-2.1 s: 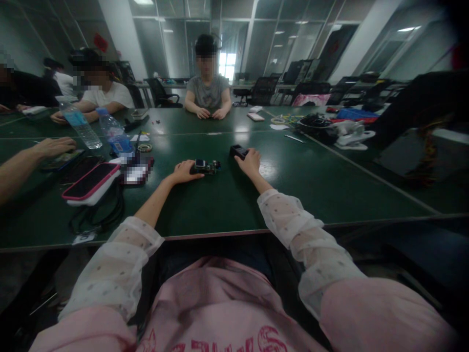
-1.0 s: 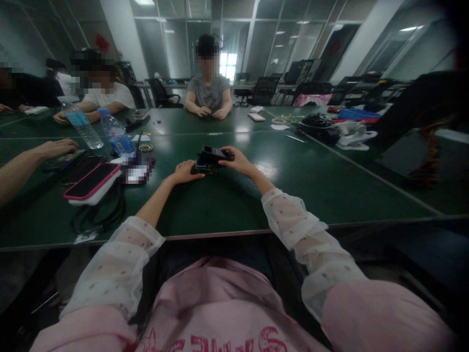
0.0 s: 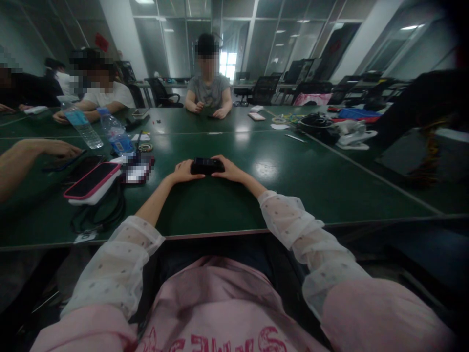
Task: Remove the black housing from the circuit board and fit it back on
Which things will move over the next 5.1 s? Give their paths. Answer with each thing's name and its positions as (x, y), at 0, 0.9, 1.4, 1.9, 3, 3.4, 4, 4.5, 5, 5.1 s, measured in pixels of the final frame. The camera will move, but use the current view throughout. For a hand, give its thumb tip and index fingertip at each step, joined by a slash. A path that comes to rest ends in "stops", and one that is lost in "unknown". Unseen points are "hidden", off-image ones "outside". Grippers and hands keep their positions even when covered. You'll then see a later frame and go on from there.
black plastic housing: (208, 165) (208, 165) (208, 166) (209, 163) (241, 152) (241, 151) (241, 152) (233, 143) (214, 155) (212, 157)
right hand: (213, 176)/(211, 160) (213, 176)/(211, 160) (213, 175)/(212, 160) (213, 172)/(214, 158) (239, 161)/(250, 152) (236, 156)/(251, 146) (239, 159)/(249, 150) (232, 151)/(239, 142) (217, 165)/(217, 151) (216, 166)/(216, 152)

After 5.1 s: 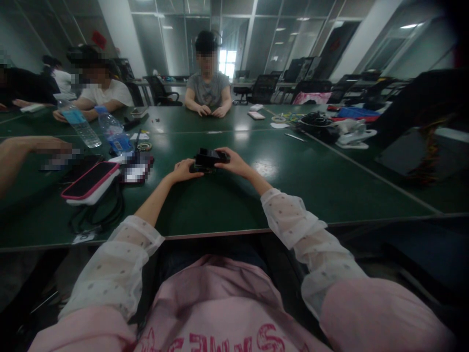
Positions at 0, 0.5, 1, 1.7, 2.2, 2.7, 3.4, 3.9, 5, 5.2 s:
black plastic housing: (212, 156) (207, 165) (208, 165) (208, 165) (208, 166) (207, 164) (209, 163) (213, 155) (235, 152) (235, 151)
right hand: (216, 166)/(215, 151) (213, 174)/(211, 160) (214, 175)/(211, 159) (213, 175)/(212, 160) (213, 175)/(212, 160) (214, 175)/(211, 159) (214, 173)/(212, 158) (216, 165)/(217, 149) (230, 157)/(247, 143) (230, 156)/(247, 142)

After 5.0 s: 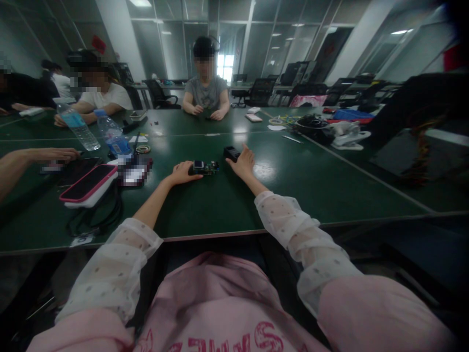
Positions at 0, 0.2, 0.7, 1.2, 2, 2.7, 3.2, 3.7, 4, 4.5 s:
black plastic housing: (233, 154) (233, 153) (233, 154) (227, 151) (209, 162) (205, 167) (205, 167) (205, 167) (206, 167) (208, 163)
right hand: (228, 159)/(245, 145) (228, 158)/(245, 144) (230, 161)/(241, 149) (228, 157)/(234, 149) (212, 171)/(210, 157) (211, 177)/(208, 161) (211, 177)/(208, 161) (211, 177)/(208, 161) (211, 176)/(209, 161) (211, 173)/(211, 157)

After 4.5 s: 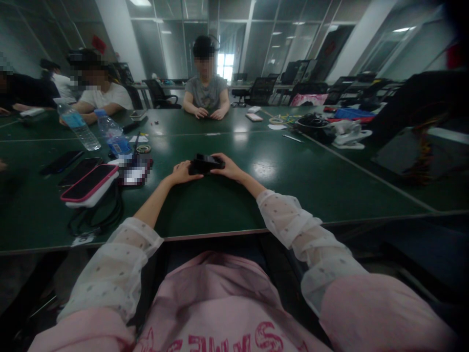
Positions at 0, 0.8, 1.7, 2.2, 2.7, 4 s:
black plastic housing: (209, 162) (236, 143) (240, 152) (240, 152) hidden (206, 166)
right hand: (212, 172)/(211, 157) (234, 152)/(243, 141) (235, 156)/(253, 141) (238, 158)/(248, 149) unknown

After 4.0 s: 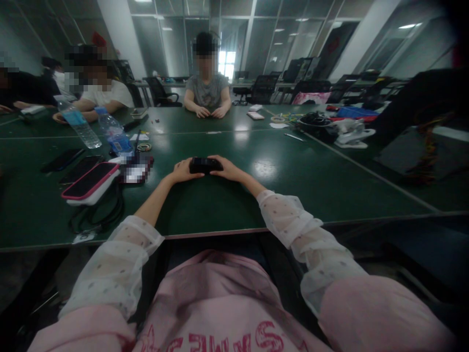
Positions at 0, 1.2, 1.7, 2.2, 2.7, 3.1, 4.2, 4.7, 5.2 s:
black plastic housing: (207, 164) (207, 163) (213, 154) (211, 150) (212, 150) (218, 141) (243, 145) (243, 141) (221, 139)
left hand: (203, 175)/(196, 160) (204, 173)/(197, 161) (207, 163)/(205, 154) (207, 159)/(203, 149) stops
right hand: (211, 173)/(207, 158) (213, 172)/(211, 157) (217, 161)/(216, 148) (215, 156)/(216, 144) (215, 154)/(217, 143) (220, 147)/(226, 137) (241, 151)/(252, 141) (244, 146)/(252, 140) (225, 145)/(229, 134)

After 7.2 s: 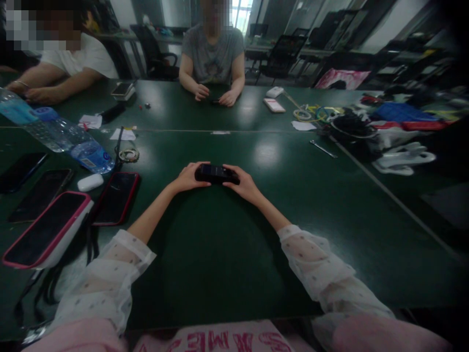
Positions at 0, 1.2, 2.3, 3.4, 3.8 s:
black plastic housing: (217, 174) (218, 172) (223, 168) (256, 162) (257, 162)
right hand: (225, 183)/(224, 166) (226, 182)/(226, 165) (230, 178)/(232, 161) (255, 172)/(267, 160) (255, 170)/(271, 159)

